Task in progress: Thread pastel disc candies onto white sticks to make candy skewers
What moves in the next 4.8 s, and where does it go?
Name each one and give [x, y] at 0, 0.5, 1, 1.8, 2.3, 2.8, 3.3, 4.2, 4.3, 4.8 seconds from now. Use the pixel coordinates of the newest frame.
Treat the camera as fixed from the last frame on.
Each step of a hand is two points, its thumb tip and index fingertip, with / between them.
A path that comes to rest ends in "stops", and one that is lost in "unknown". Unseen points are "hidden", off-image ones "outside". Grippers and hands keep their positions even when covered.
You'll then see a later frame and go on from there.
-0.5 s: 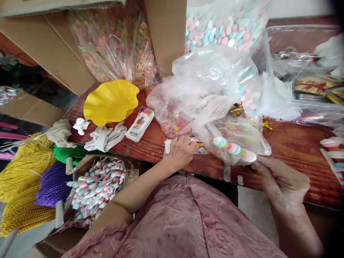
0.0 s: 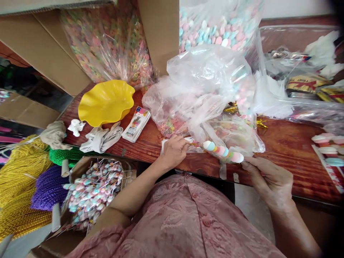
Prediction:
pastel candy skewer with blue tip: [225, 152] [218, 150] [219, 154] [210, 156] [202, 152] hidden hidden [198, 155] [198, 156] [197, 158]
clear printed candy sleeve: [192, 145] [191, 145] [192, 146] [194, 150] [189, 150] [194, 151] [188, 145] [191, 153] [191, 153] [191, 159]
left hand: [188, 143]/[188, 146] [191, 148]/[192, 147] [192, 149]/[192, 148] [195, 152]/[197, 148] [196, 163]/[198, 144] [189, 149]/[193, 147] [186, 147]/[188, 144] unknown
right hand: [244, 165]/[240, 161] [241, 161]/[234, 156] [245, 165]/[238, 161] [235, 165]/[227, 162] [225, 159]/[218, 155] unknown

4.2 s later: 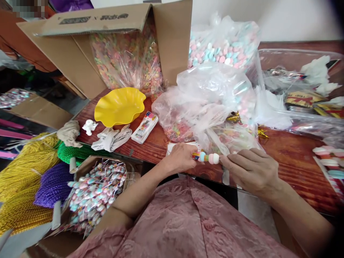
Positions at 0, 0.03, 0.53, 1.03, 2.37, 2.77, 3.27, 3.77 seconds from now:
pastel candy skewer with blue tip: [203, 157] [203, 158] [201, 161] [203, 158] [193, 153] [196, 154] [203, 151] [203, 153]
clear printed candy sleeve: [195, 156] [195, 156] [195, 162] [194, 161] [192, 153] [197, 154] [203, 150] [203, 153]
right hand: [230, 163]/[220, 162] [229, 163]/[220, 162] [225, 152]/[219, 156] [226, 150]/[220, 155] [222, 149]/[218, 150] [215, 154]/[210, 160] [217, 148]/[217, 142] [218, 152]/[222, 140]

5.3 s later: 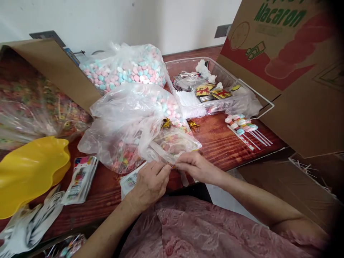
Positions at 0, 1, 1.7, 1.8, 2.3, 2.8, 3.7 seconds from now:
pastel candy skewer with blue tip: hidden [159, 176] [145, 183] [147, 185] [147, 214] [137, 225] [134, 199]
clear printed candy sleeve: hidden [159, 176] [145, 183] [147, 185] [146, 215] [136, 225] [133, 202]
gold twist tie: hidden [164, 165] [149, 173] [151, 177] [156, 199] [150, 190] [139, 174]
left hand: [166, 173]/[171, 170] [160, 169]/[165, 172] [147, 176]/[150, 183] [149, 176]/[151, 184] [158, 210]/[161, 211] [152, 242]/[151, 234] [111, 175]/[117, 160]
right hand: [177, 163]/[179, 171] [175, 166]/[171, 164] [156, 177]/[155, 167] [156, 177]/[158, 173] [163, 204]/[166, 209] [160, 219]/[163, 219] [143, 177]/[146, 183]

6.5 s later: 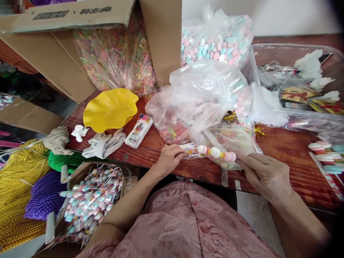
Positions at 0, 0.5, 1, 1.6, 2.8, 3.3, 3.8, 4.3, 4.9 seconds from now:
pastel candy skewer with white tip: [217, 153] [205, 160] [199, 157] [199, 152] [197, 156] [194, 161] [196, 161] [194, 161] [191, 162]
clear printed candy sleeve: [189, 149] [189, 154] [192, 155] [187, 151] [189, 158] [190, 160] [194, 162] [190, 161] [189, 162]
left hand: [187, 154]/[187, 156] [190, 159]/[190, 156] [200, 166]/[195, 160] [185, 155]/[186, 156] [201, 169]/[196, 161] [202, 169]/[193, 166] [201, 167]/[195, 163] [197, 173]/[193, 165] [190, 164]/[187, 164]
right hand: [241, 161]/[235, 156] [234, 164]/[224, 159] [224, 158]/[216, 156] [228, 154]/[218, 153] [222, 154]/[218, 154] [214, 165]/[214, 166] [217, 163]/[210, 165] [215, 159]/[208, 161] [210, 166]/[208, 169]

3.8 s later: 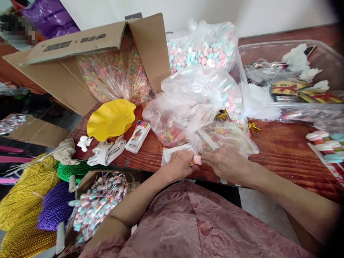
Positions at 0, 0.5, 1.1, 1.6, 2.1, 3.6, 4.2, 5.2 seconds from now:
pastel candy skewer with white tip: [192, 161] [189, 161] [187, 162] [188, 166] [186, 163] [187, 164] [188, 170] [189, 158]
clear printed candy sleeve: [191, 162] [187, 161] [185, 162] [188, 166] [186, 163] [185, 164] [188, 170] [189, 158]
left hand: [197, 166]/[192, 163] [193, 172]/[189, 165] [187, 164]/[184, 165] [191, 169]/[189, 166] [189, 166]/[185, 166] [193, 184]/[189, 169] [199, 190]/[192, 179] [191, 148]/[190, 152]
right hand: [211, 161]/[206, 163] [208, 157]/[203, 160] [205, 164]/[204, 168] [196, 166]/[195, 168] [201, 167]/[197, 169] [203, 164]/[201, 168] [197, 170]/[194, 174] [203, 153]/[198, 140]

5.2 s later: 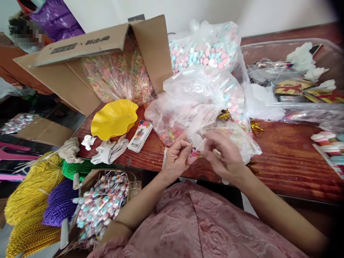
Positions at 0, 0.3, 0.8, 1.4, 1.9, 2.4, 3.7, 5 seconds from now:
pastel candy skewer with white tip: [191, 157] [195, 160] [191, 160] [189, 169] [187, 175] [185, 169] [195, 168] [193, 171]
clear printed candy sleeve: [191, 157] [195, 160] [191, 160] [188, 170] [186, 176] [185, 170] [194, 169] [192, 173]
gold twist tie: hidden hidden hidden hidden hidden hidden [265, 140] [278, 152]
left hand: [193, 147]/[192, 151] [196, 149]/[197, 151] [193, 153]/[195, 159] [198, 155]/[194, 163] [203, 165]/[195, 172] [201, 160]/[195, 168] [203, 159]/[199, 165] [201, 159]/[198, 163]
right hand: [205, 152]/[201, 140] [199, 155]/[199, 156] [198, 156]/[195, 157] [200, 154]/[197, 154] [205, 160]/[201, 163] [207, 161]/[202, 160] [274, 143]/[268, 144] [286, 156]/[281, 158]

